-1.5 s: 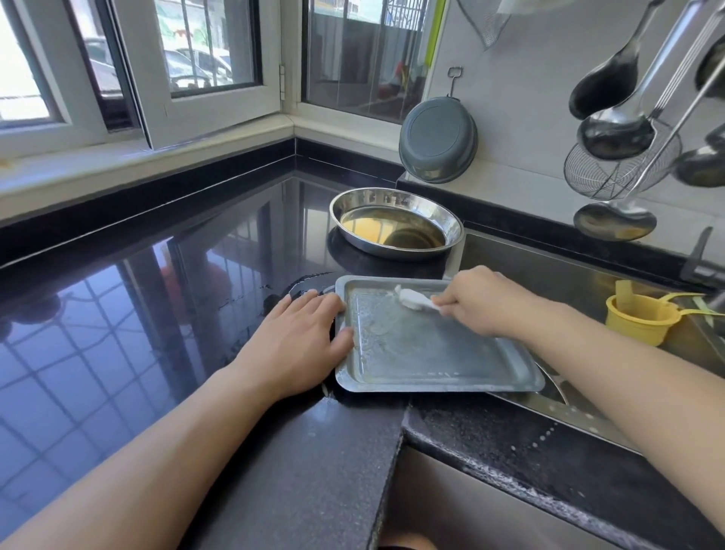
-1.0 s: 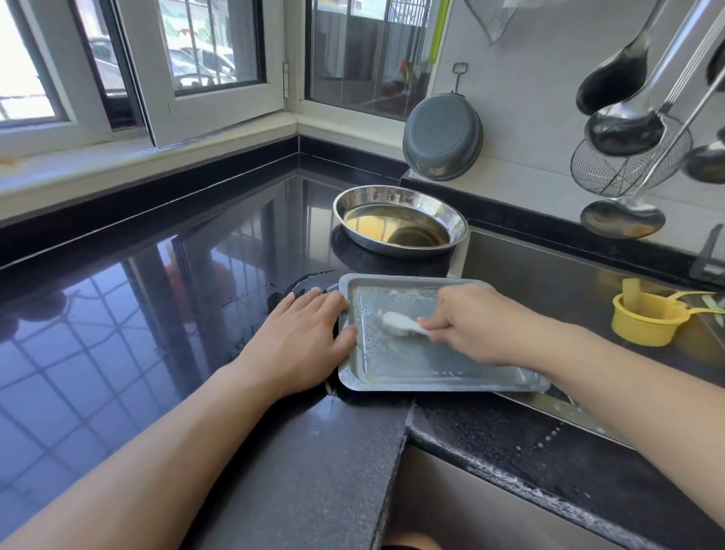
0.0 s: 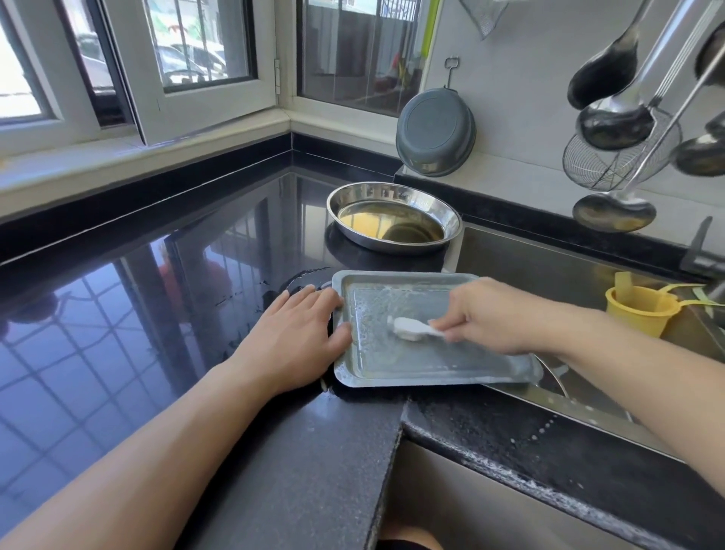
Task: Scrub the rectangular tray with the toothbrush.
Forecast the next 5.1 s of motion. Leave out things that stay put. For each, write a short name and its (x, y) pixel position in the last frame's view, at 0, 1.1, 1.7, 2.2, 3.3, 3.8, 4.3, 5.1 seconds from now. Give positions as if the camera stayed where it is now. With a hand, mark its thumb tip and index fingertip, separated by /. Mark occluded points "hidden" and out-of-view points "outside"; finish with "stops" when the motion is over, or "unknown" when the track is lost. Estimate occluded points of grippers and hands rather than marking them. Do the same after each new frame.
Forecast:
white toothbrush: (428, 331) (447, 349) (446, 361) (434, 363) (433, 369) (553, 353) (542, 342) (524, 368)
left hand: (347, 320)/(341, 307) (345, 322)/(336, 313) (344, 319)/(353, 313) (346, 319)/(354, 314) (343, 321)/(352, 315) (348, 319)/(351, 314) (348, 317)/(363, 300) (350, 316)/(367, 298)
right hand: (434, 327)/(425, 327) (456, 346)/(447, 346) (453, 359)/(443, 357) (448, 355)/(440, 353) (442, 363)/(432, 367) (569, 356)/(543, 346) (553, 343)/(529, 333) (540, 372)/(525, 371)

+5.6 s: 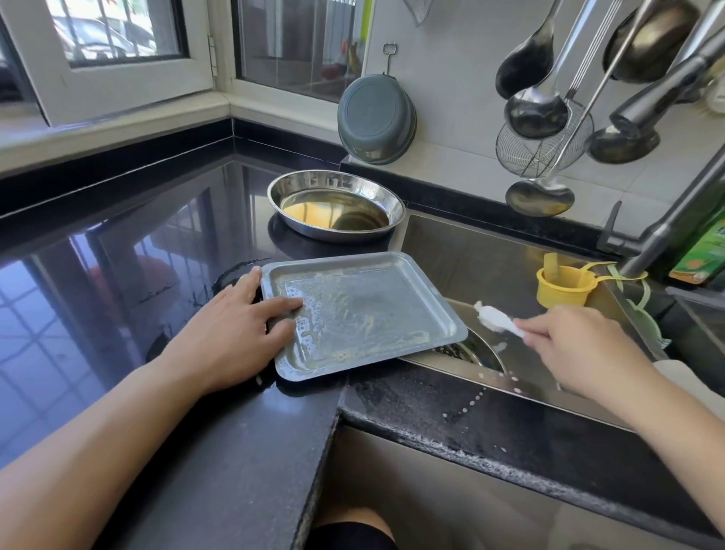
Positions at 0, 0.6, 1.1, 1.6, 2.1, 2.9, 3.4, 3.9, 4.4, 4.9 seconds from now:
white toothbrush: (510, 325) (483, 335) (435, 275) (446, 286) (409, 255) (400, 257) (456, 292) (401, 255) (448, 309) (406, 264)
left hand: (295, 313)/(306, 293) (289, 312)/(306, 289) (289, 310)/(306, 288) (290, 310)/(307, 288) (289, 309)/(305, 286) (288, 308)/(305, 285) (286, 306)/(305, 283) (281, 306)/(300, 283) stops
right hand: (523, 330)/(504, 324) (496, 338)/(487, 341) (446, 276)/(436, 279) (461, 288)/(452, 298) (427, 261)/(422, 263) (424, 261)/(416, 262) (480, 295)/(475, 303) (427, 255)/(419, 253) (475, 288)/(481, 291) (435, 256)/(429, 262)

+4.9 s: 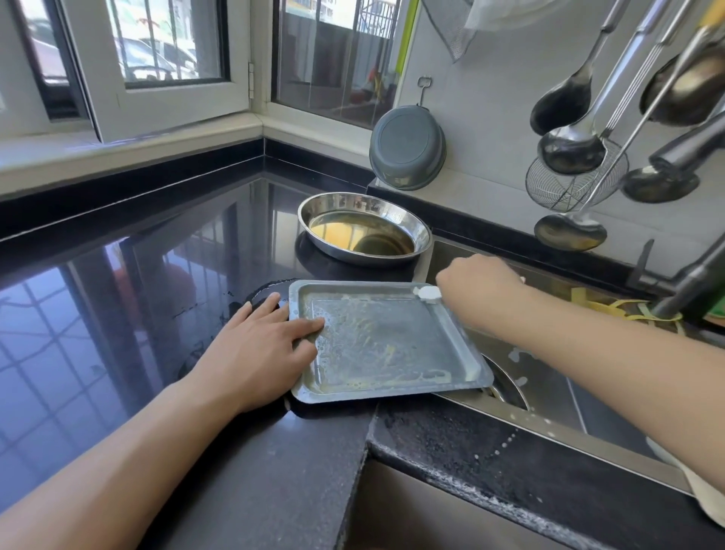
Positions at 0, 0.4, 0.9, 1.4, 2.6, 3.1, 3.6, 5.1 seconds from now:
white toothbrush: (436, 294) (471, 369) (448, 324) (483, 369) (455, 363) (446, 359) (457, 344) (422, 342)
right hand: (467, 288)/(460, 293) (508, 377)/(513, 383) (475, 327)/(474, 339) (517, 353)/(480, 363) (478, 374)/(464, 377) (477, 365)/(458, 366) (483, 356)/(474, 359) (446, 344)/(422, 340)

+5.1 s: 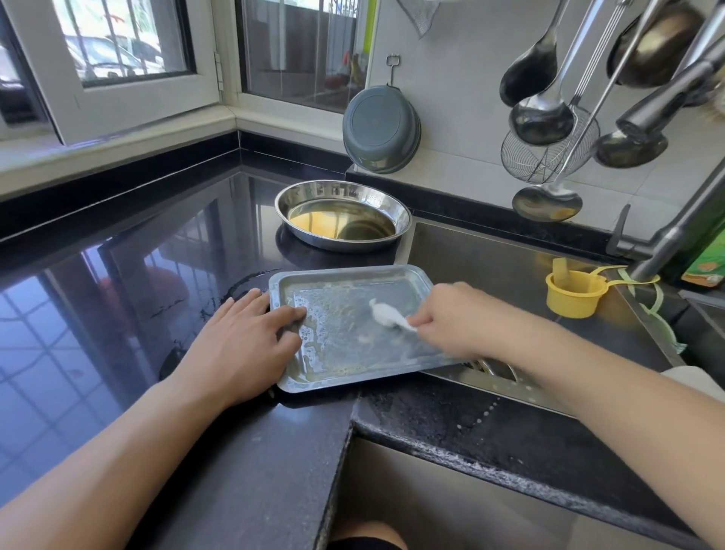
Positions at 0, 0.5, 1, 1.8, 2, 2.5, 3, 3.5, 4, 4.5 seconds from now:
white toothbrush: (402, 322) (406, 306) (392, 307) (383, 277) (414, 277) (416, 285) (417, 279) (416, 286) (467, 347) (332, 364)
left hand: (288, 324)/(307, 302) (288, 325)/(307, 301) (287, 323)/(307, 301) (290, 323)/(309, 300) (288, 323)/(308, 301) (289, 323)/(307, 302) (289, 321)/(303, 300) (291, 321)/(305, 300) (286, 322)/(301, 298) (266, 312)/(271, 304)
right hand: (425, 321)/(403, 320) (429, 303)/(408, 308) (414, 307)/(395, 312) (398, 268)/(409, 271) (430, 275)/(430, 272) (444, 281)/(429, 285) (437, 275)/(436, 279) (441, 289)/(434, 293) (490, 341)/(495, 349) (354, 350)/(341, 352)

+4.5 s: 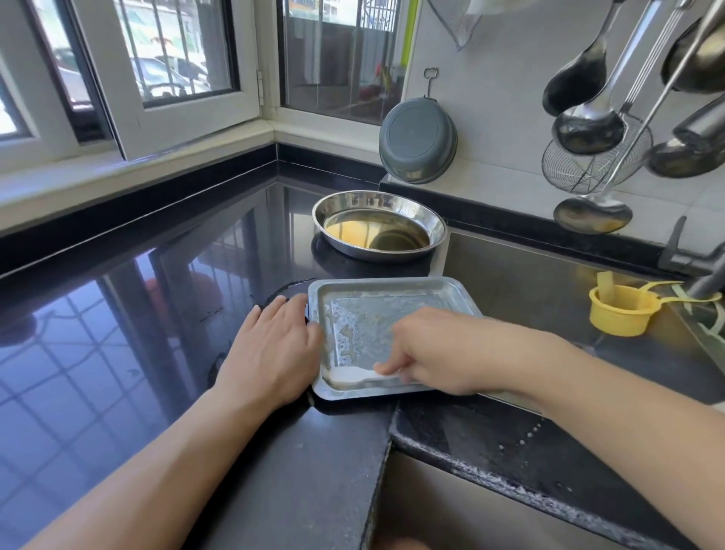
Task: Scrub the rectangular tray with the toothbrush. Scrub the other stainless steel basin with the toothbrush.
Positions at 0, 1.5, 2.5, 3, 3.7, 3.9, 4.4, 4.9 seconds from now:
rectangular grey metal tray: (402, 336) (398, 338) (495, 338) (473, 380) (495, 379) stops
white toothbrush: (369, 374) (518, 309) (621, 312) (602, 320) (600, 325) (597, 327) (518, 306) (528, 299)
left hand: (306, 320)/(309, 312) (320, 339)/(302, 336) (465, 310)/(464, 313) (439, 346)/(424, 340) (499, 301)/(494, 307) (491, 286)/(491, 291) (363, 243)/(356, 252) (357, 251)/(351, 235)
right hand: (391, 361)/(377, 362) (544, 318)/(513, 310) (631, 332)/(616, 321) (612, 333)/(600, 320) (613, 339)/(601, 326) (614, 344)/(600, 332) (530, 328)/(519, 318) (539, 318)/(529, 308)

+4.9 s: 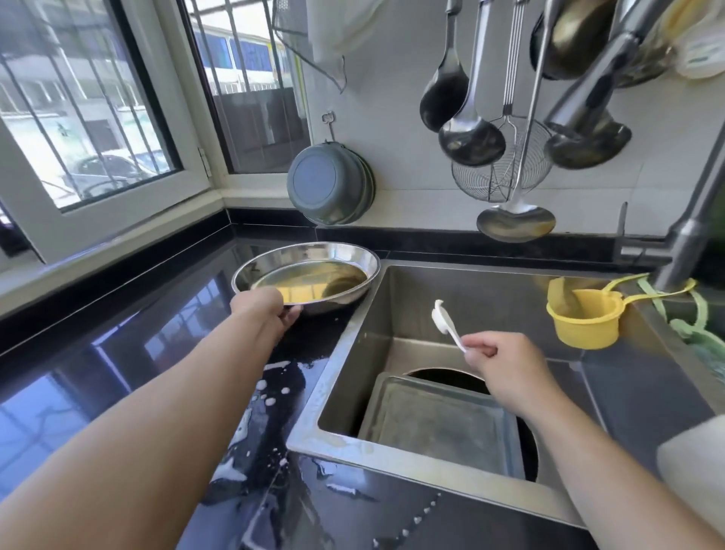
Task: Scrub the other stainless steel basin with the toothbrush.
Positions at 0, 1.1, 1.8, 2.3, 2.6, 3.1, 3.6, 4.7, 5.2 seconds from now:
white toothbrush: (453, 332) (583, 272) (555, 288) (536, 296) (523, 306) (472, 316) (418, 347) (261, 425) (249, 375)
round stainless steel basin: (306, 278) (472, 309) (442, 318) (412, 364) (400, 371) (354, 317) (318, 362) (327, 377) (324, 382)
left hand: (270, 310)/(268, 293) (447, 301)/(449, 278) (417, 314)/(428, 304) (377, 329)/(382, 295) (373, 317)/(385, 285) (275, 317)/(296, 295) (210, 410)/(208, 375) (194, 408)/(212, 390) (193, 404)/(211, 387)
right hand: (468, 352)/(457, 342) (593, 296)/(589, 279) (572, 308)/(562, 293) (553, 318)/(542, 305) (539, 323)/(530, 310) (493, 329)/(478, 317) (442, 358)/(420, 346) (287, 421)/(256, 430) (271, 378)/(250, 382)

